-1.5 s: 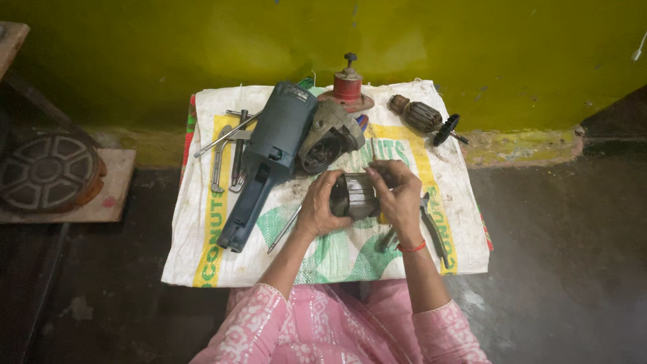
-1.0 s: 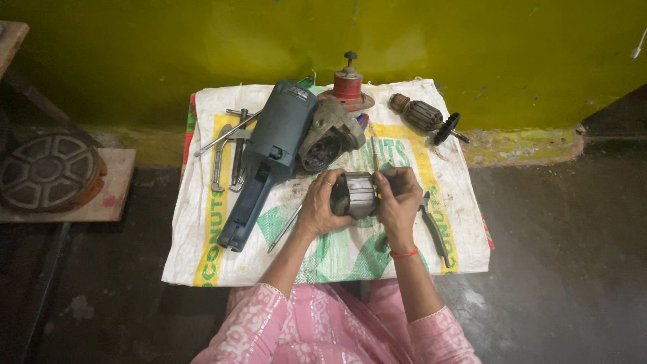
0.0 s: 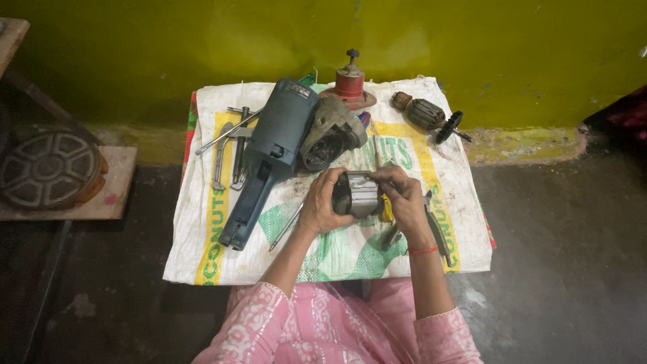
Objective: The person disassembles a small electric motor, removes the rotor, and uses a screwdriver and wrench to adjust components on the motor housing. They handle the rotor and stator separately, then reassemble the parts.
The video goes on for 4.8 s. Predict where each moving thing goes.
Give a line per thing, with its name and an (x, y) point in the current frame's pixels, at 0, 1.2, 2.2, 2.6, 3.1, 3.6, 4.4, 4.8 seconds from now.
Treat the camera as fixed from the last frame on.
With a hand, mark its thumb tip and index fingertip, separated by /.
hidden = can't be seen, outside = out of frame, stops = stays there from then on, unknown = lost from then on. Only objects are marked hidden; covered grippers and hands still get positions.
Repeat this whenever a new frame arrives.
right hand: (379, 185)/(371, 177) (379, 188)/(378, 192) (376, 185)/(385, 182) (375, 186)/(381, 167) (379, 188)/(376, 172) (383, 196)/(379, 170) (376, 201)/(376, 170) (377, 202)/(373, 170)

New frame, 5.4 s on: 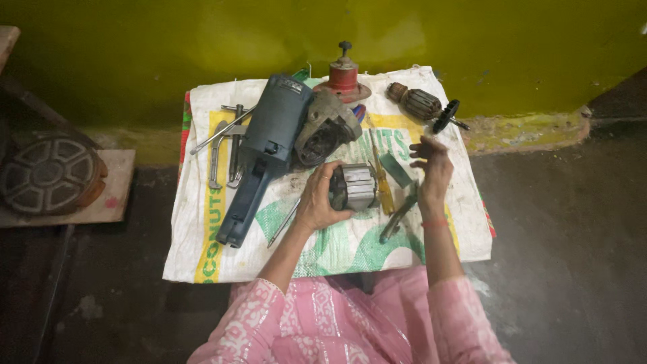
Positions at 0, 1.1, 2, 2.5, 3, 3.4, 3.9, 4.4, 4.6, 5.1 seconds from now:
cylindrical metal motor stator: (355, 187) (357, 182) (362, 180) (361, 183) (364, 189) (368, 185) (369, 181) (360, 180) stops
left hand: (353, 214)/(339, 161) (376, 193)/(333, 179) (364, 227)/(337, 190) (351, 227)/(343, 200) (350, 208)/(377, 158) (357, 201)/(375, 157) (354, 196)/(373, 156) (355, 207)/(347, 153) (359, 205)/(348, 156) (362, 205)/(346, 161)
right hand: (435, 147)/(417, 138) (393, 146)/(397, 145) (344, 204)/(393, 158) (346, 200)/(373, 168) (355, 213)/(369, 167) (350, 213)/(378, 162) (361, 210)/(379, 161) (362, 209)/(376, 166) (364, 212)/(375, 164) (410, 171)/(381, 158)

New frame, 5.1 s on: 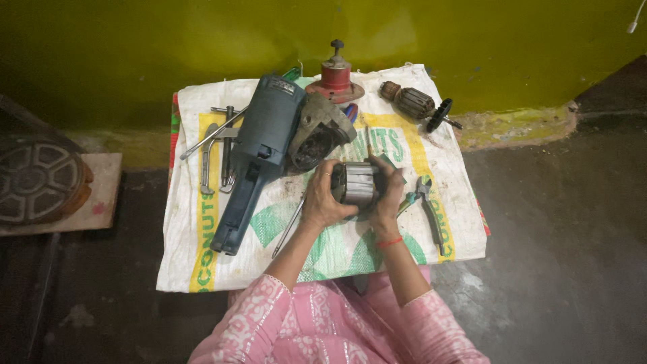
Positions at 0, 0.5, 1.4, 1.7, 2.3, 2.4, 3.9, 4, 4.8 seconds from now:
left hand: (356, 206)/(338, 161) (329, 174)/(337, 158) (324, 168)/(341, 161) stops
right hand: (403, 170)/(374, 157) (406, 176)/(374, 161) (406, 173)/(374, 165) (403, 172)/(373, 165) (399, 169)/(374, 164) (399, 169)/(374, 164) (393, 169)/(375, 166) (394, 170)/(377, 165) (390, 165)/(371, 165)

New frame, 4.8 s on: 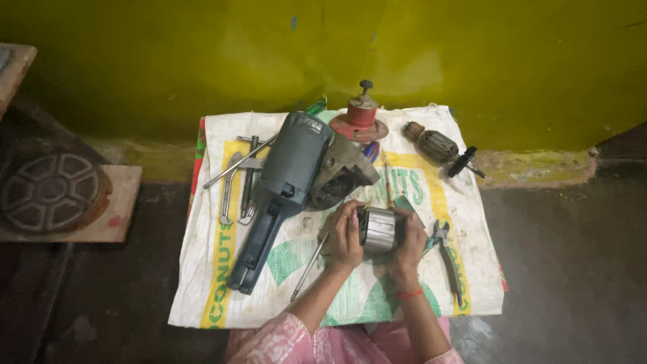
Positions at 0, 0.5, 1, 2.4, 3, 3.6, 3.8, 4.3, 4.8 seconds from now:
cylindrical metal motor stator: (379, 230) (381, 230) (380, 231) (374, 234) (326, 227) (305, 236) (309, 235) (319, 232) (317, 234)
red flanged hub with shaft: (361, 117) (360, 114) (384, 102) (430, 227) (405, 227) (376, 232) (379, 233) (383, 230) (383, 230)
left hand: (353, 215)/(361, 205) (356, 215)/(361, 203) (356, 215)/(361, 203) (372, 258)/(362, 207) (342, 247)/(314, 210) (317, 256)/(288, 218) (328, 256)/(293, 219) (334, 253)/(306, 216) (330, 259)/(306, 215)
right hand: (415, 213)/(394, 210) (346, 119)/(374, 99) (378, 100)/(394, 90) (435, 238)/(430, 214) (409, 235)/(413, 211) (375, 250)/(385, 207) (380, 243)/(407, 200) (342, 278)/(344, 271) (342, 278)/(345, 270)

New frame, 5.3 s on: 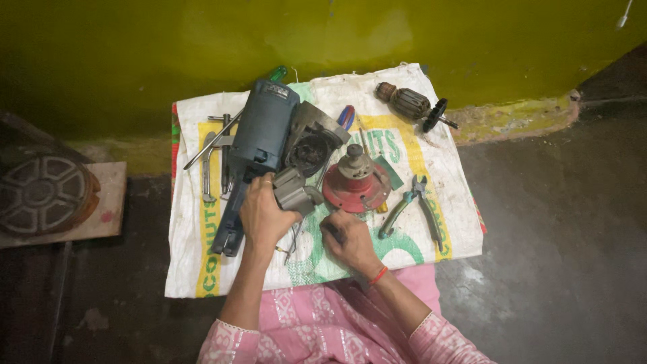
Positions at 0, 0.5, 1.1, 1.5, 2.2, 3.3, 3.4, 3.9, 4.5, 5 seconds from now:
left hand: (299, 212)/(271, 174) (340, 220)/(329, 193) (364, 200)/(332, 171) (373, 196)/(337, 166) (379, 203)/(346, 173) (269, 180)/(244, 164) (260, 184)/(227, 179) (258, 187)/(240, 180) (254, 225)/(230, 171) (243, 218)/(226, 168)
right hand: (324, 233)/(325, 226) (353, 214)/(358, 207) (377, 189)/(380, 193) (388, 199)/(386, 202) (400, 187)/(398, 186) (382, 191)/(388, 190) (382, 191)/(387, 190) (384, 191)/(388, 190) (342, 129)/(345, 117) (347, 142)/(349, 136)

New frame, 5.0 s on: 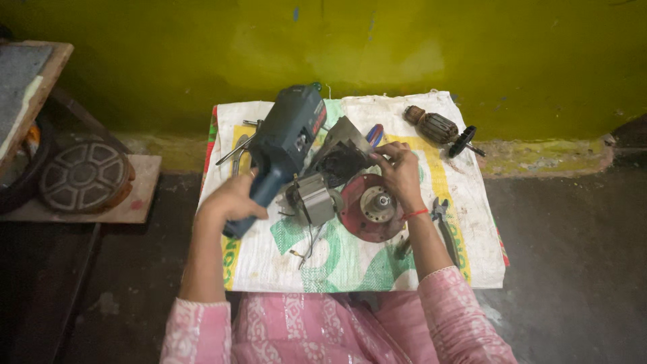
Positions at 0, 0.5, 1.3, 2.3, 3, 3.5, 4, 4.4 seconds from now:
small silver wrench: hidden hidden hidden hidden hidden (392, 83) (420, 205) (425, 215)
left hand: (265, 218)/(255, 169) (245, 203)/(256, 164) (248, 218)/(251, 177) (391, 224)/(354, 175) (383, 219)/(360, 177) stops
right hand: (372, 157)/(375, 152) (386, 176)/(388, 169) (374, 115)/(373, 122) (335, 106)/(348, 126) (335, 105)/(347, 127) (391, 92)/(389, 91) (410, 199)/(413, 199) (406, 203)/(410, 203)

